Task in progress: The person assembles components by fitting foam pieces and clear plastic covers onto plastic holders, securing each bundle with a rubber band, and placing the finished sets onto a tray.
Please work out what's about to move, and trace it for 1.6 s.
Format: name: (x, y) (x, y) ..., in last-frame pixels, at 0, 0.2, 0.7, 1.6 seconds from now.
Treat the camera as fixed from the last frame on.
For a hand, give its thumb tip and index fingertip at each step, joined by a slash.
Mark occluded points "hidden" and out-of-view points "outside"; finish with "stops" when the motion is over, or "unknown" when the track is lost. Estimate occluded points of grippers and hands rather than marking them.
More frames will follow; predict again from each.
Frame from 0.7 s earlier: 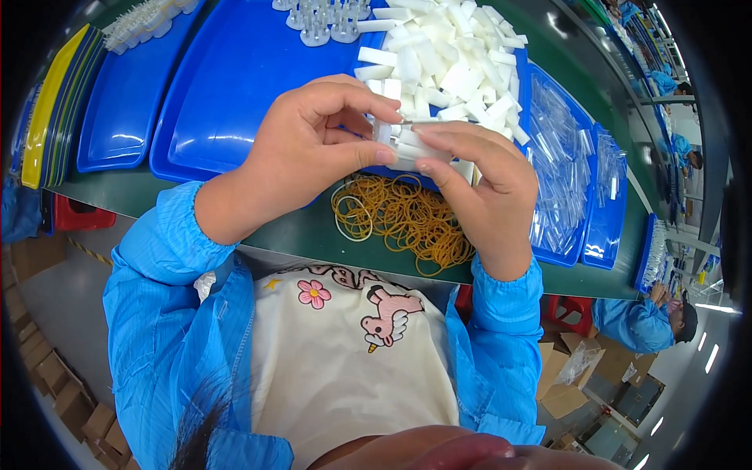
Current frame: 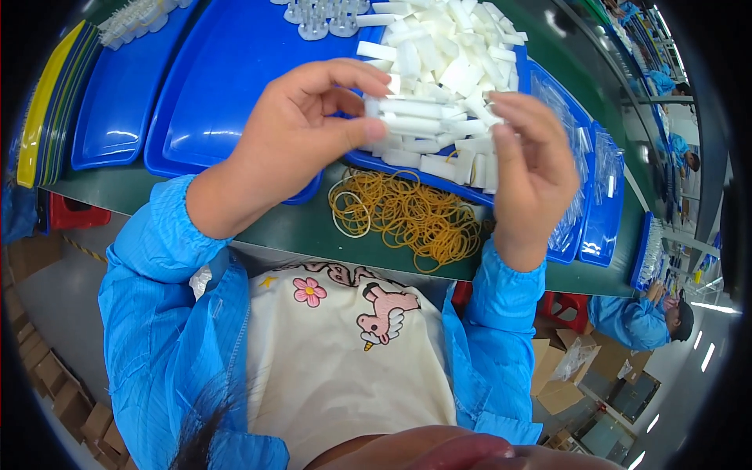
clear plastic holder with white foam pieces: (405, 116) (395, 91) (423, 114) (384, 94)
white foam piece: hidden hidden (488, 146) (483, 110)
left hand: (378, 137)/(389, 96) (365, 97)/(379, 67) (395, 113)/(406, 88) (347, 96)/(362, 71)
right hand: (481, 137)/(488, 118) (495, 139)/(492, 118) (484, 149)/(483, 132) (489, 131)/(509, 109)

